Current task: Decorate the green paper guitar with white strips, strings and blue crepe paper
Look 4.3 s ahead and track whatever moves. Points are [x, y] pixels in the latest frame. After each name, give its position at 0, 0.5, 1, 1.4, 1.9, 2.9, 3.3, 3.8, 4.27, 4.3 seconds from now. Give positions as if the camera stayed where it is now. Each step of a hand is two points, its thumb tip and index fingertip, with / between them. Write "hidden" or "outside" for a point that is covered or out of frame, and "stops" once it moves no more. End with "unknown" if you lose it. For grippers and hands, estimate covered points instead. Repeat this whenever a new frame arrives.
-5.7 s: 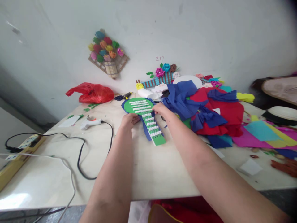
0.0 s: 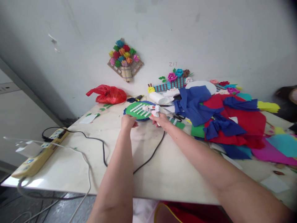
white hot glue gun: [153, 110] [153, 110] [154, 114] [154, 114] [154, 117] stops
left hand: [137, 120]/[135, 119] [142, 123]/[141, 121] [140, 120]/[140, 118] [137, 118]/[137, 116] [134, 112]/[138, 114] [138, 118]/[138, 113] [139, 117]/[139, 113] stops
right hand: [150, 117]/[152, 118] [152, 115]/[155, 113] [155, 121]/[156, 118] stops

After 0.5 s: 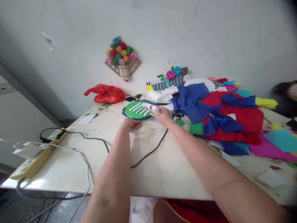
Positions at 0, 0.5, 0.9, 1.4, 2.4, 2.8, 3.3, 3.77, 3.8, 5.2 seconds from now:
white hot glue gun: [152, 108] [152, 112] [152, 113] [152, 115] [152, 116] [152, 116] [152, 116] [152, 116] [152, 116] [150, 117]
left hand: [140, 122]/[139, 120] [139, 119]/[138, 117] [136, 117]/[136, 115] [133, 111]/[136, 113] [137, 117]/[137, 112] [137, 115]/[137, 112] stops
right hand: [151, 114]/[154, 111] [154, 119]/[154, 117] stops

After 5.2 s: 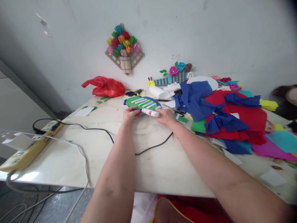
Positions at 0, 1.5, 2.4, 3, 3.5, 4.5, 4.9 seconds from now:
white hot glue gun: [151, 113] [156, 109] [153, 111] [154, 109] [154, 110] [154, 110] [156, 109]

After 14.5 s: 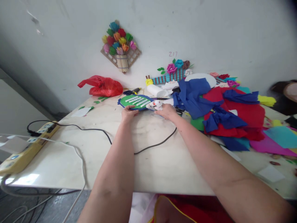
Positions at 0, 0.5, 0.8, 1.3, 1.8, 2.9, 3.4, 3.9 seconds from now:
white hot glue gun: [155, 105] [155, 105] [155, 105] [153, 106] [153, 106] [147, 113] [148, 113] [152, 109]
right hand: [155, 111]/[158, 108] [155, 111]/[158, 109] [155, 112]/[157, 111] [153, 112]/[156, 110] [153, 113]/[155, 112] [152, 117]/[152, 113] [154, 116]/[154, 112] [155, 113]/[157, 110]

